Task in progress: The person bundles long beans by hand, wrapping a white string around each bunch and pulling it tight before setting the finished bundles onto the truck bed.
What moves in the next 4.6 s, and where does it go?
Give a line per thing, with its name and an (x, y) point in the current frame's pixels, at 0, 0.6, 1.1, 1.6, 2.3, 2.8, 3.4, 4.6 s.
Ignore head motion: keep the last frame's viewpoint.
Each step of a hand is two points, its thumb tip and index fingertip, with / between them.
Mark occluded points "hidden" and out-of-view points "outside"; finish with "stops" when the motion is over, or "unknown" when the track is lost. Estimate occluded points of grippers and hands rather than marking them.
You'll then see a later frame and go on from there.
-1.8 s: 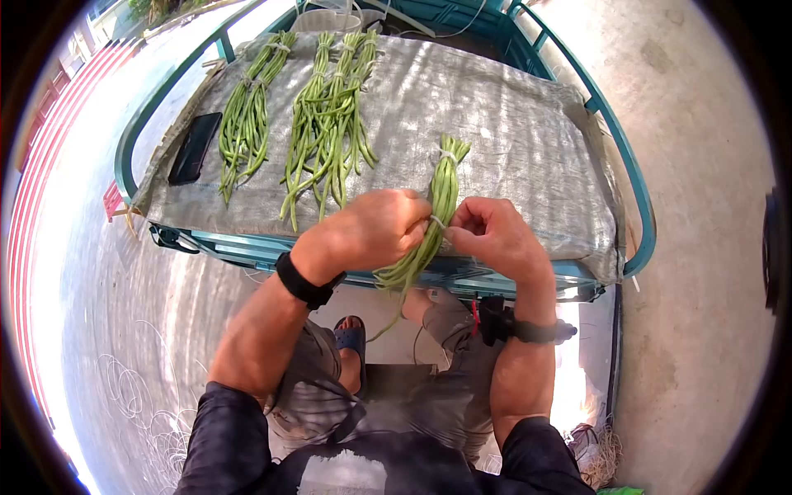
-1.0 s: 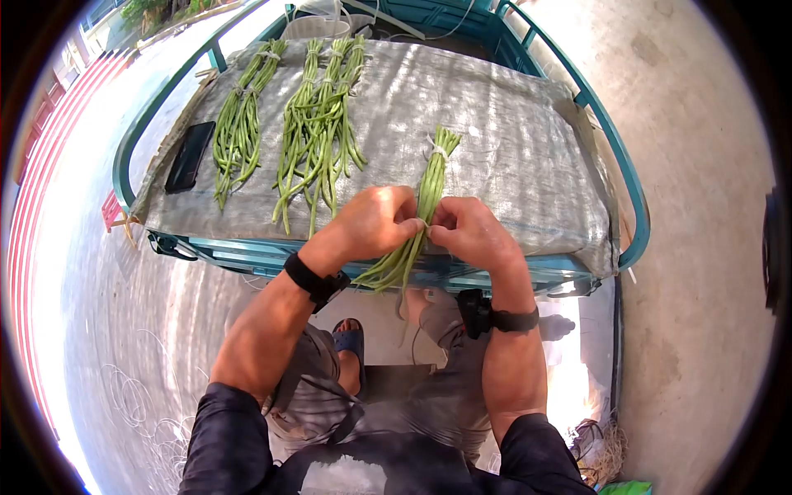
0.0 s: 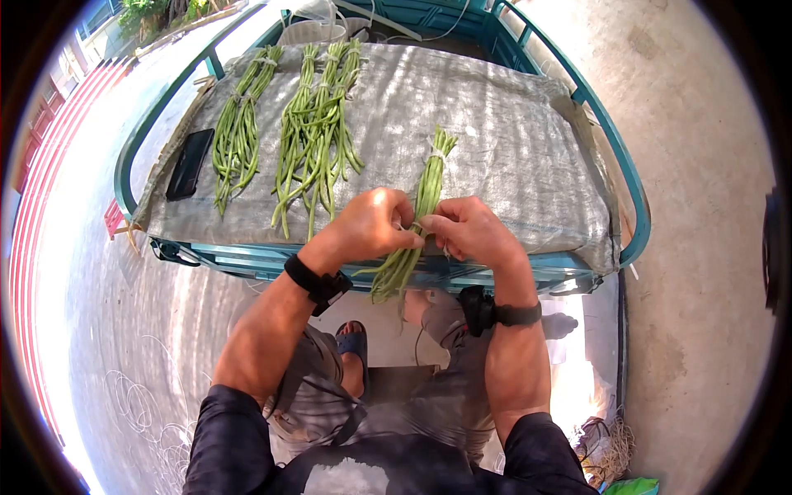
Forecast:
white string: (420, 228) (419, 225) (419, 228) (415, 217) (411, 202) (407, 206) (405, 205) (410, 211)
left hand: (417, 244)/(402, 225) (414, 233)/(399, 222) (414, 235)/(402, 223) (424, 231)/(416, 213) (409, 201)/(401, 207) (405, 206)/(394, 197) (417, 181)/(408, 166) (408, 207)/(401, 202)
right hand: (426, 221)/(436, 238) (428, 218)/(433, 230) (436, 217)/(433, 217) (419, 216)/(417, 217) (418, 215)/(421, 202) (415, 213)/(420, 207) (412, 213)/(417, 206) (418, 217)/(419, 215)

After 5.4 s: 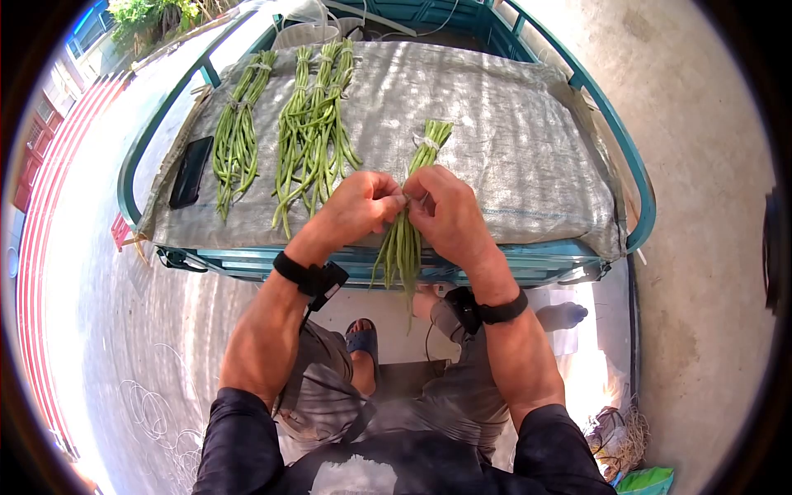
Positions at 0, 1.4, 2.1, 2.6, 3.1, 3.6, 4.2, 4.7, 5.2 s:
white string: (405, 199) (410, 207) (406, 203) (404, 203) (405, 204) (412, 207) (410, 211) (407, 212) (424, 219)
left hand: (405, 200)/(399, 210) (404, 197)/(402, 193) (402, 200)/(400, 209) (404, 199)/(401, 209) (405, 199)/(401, 212) (409, 201)/(404, 213) (404, 198)/(400, 203) (395, 197)/(392, 197) (408, 202)/(398, 200)
right hand: (416, 200)/(415, 191) (416, 206)/(416, 213) (420, 203)/(424, 198) (415, 206)/(421, 200) (415, 206)/(422, 202) (419, 207)/(424, 215) (422, 218)/(430, 223) (426, 226)/(433, 229) (425, 188)/(436, 192)

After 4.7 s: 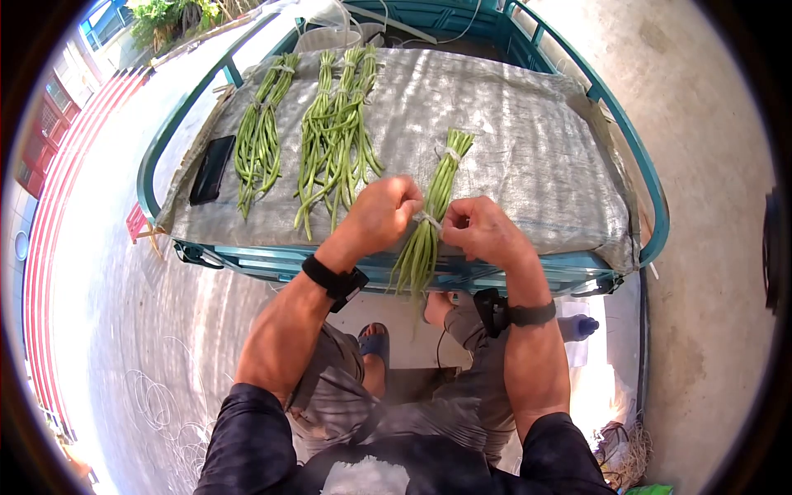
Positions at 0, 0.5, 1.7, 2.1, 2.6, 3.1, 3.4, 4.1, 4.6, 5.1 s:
bundle of long green beans: (432, 214) (433, 209) (426, 168) (411, 153) (207, 94) (259, 97) (270, 98) (277, 139) (256, 123) (256, 123)
white string: (428, 219) (444, 227) hidden (434, 230) (217, 112) (266, 62) hidden hidden hidden hidden
left hand: (417, 203)/(413, 203) (430, 209)/(420, 207) (453, 221)/(452, 186) (435, 202)/(435, 169) (216, 56)/(228, 44) (277, 35)/(273, 32) (288, 42)/(274, 40) (301, 91)/(302, 81) (322, 84)/(310, 82) (326, 87)/(313, 83)
right hand: (446, 233)/(452, 236) (446, 196)/(457, 200) (435, 181)/(448, 165) (461, 165)/(463, 149) (443, 177)/(449, 165) (422, 203)/(428, 183) (417, 234)/(422, 200) (413, 243)/(415, 216) (407, 233)/(415, 215) (411, 234)/(417, 216)

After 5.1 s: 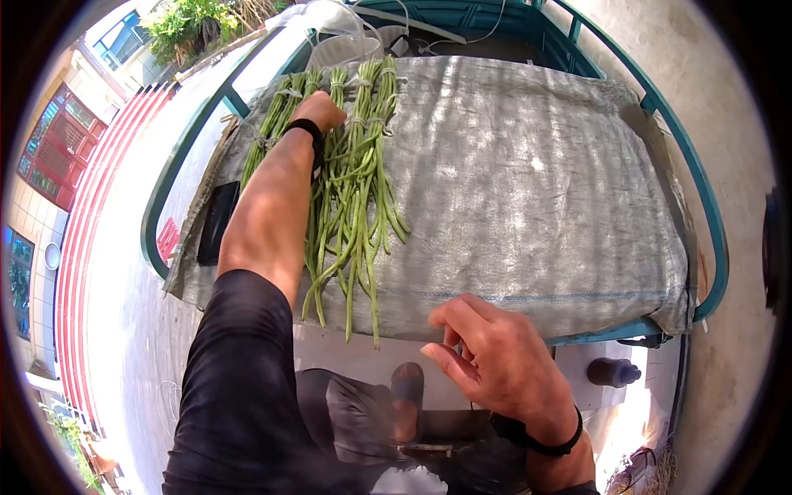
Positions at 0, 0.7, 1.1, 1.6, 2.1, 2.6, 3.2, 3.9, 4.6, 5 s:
bundle of long green beans: (332, 161) (288, 125) (28, 241) (526, 365) (458, 265) (411, 262) (406, 276) (409, 281) (454, 315) (448, 334)
white string: hidden (226, 4) hidden (549, 82) (426, 172) (361, 188) (361, 206) (381, 227) (469, 293) (458, 278)
white string: hidden (266, 84) hidden (514, 470) (466, 329) (419, 336) (422, 348) (412, 364) (416, 391) (419, 405)
left hand: (338, 115)/(323, 110) (246, 65)/(259, 62) unknown
right hand: (435, 352)/(444, 327) (426, 347)/(439, 332) (451, 314)/(460, 301) (548, 259)/(532, 263) (516, 279)/(502, 277) (439, 334)/(446, 318) (447, 329)/(457, 330) (513, 363)/(499, 342) (493, 287)/(501, 286) (488, 277)/(492, 289)

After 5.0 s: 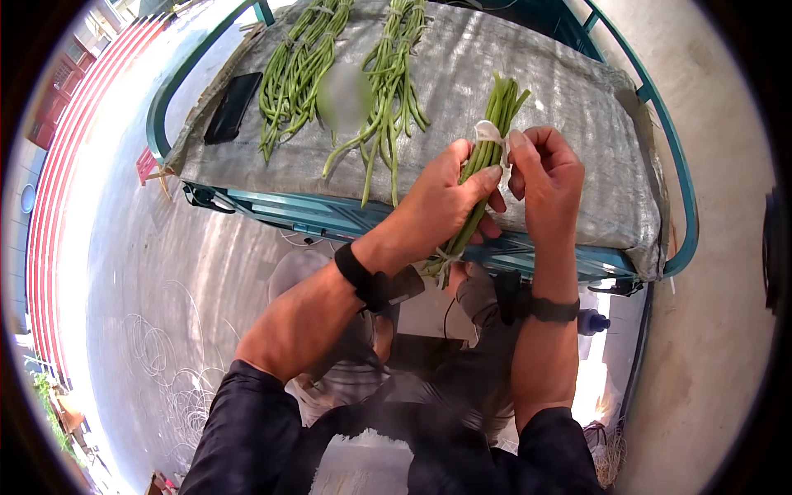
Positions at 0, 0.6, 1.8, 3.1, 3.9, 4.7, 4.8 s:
bundle of long green beans: (473, 192) (459, 187) (426, 161) (473, 173) (471, 182) (461, 175) (462, 173)
white string: (491, 135) (487, 127) (428, 95) (489, 141) (489, 160) (680, 167) (694, 172)
white string: (442, 257) (445, 257) (420, 222) (570, 141) hidden (691, 139) (718, 142)
left hand: (498, 170)/(494, 172) (476, 148)/(481, 161) (434, 110)/(448, 119) (499, 162)/(496, 163) (503, 171)/(497, 170) (485, 156)/(480, 168) (485, 154)/(481, 166)
right hand: (515, 138)/(516, 151) (555, 125)/(540, 136) (445, 226)/(445, 213) (534, 139)/(542, 142) (508, 154)/(513, 158) (711, 151)/(704, 153) (734, 154)/(728, 154)

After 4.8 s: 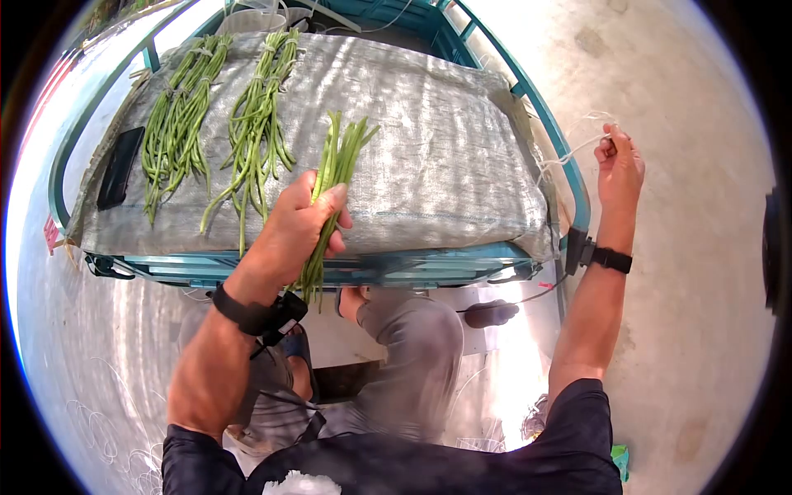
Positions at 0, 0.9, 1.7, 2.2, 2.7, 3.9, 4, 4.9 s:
bundle of long green beans: (324, 208) (327, 210) (330, 193) (354, 196) (448, 173) (502, 181) (499, 184) (467, 181)
white string: (572, 152) (552, 243) hidden hidden hidden hidden hidden hidden
left hand: (342, 186)/(341, 197) (345, 183)/(346, 197) (340, 166)/(344, 170) (358, 190)/(362, 205) (393, 254)/(391, 239) (396, 291)/(397, 259) (395, 293)/(398, 260) (398, 303)/(400, 279)
right hand: (616, 125)/(610, 126) (560, 234)/(559, 231) (468, 157)/(458, 161) (345, 143)/(316, 162) (501, 84)/(471, 95) (499, 98)/(500, 106) (493, 104)/(493, 111) (525, 61)/(507, 68)

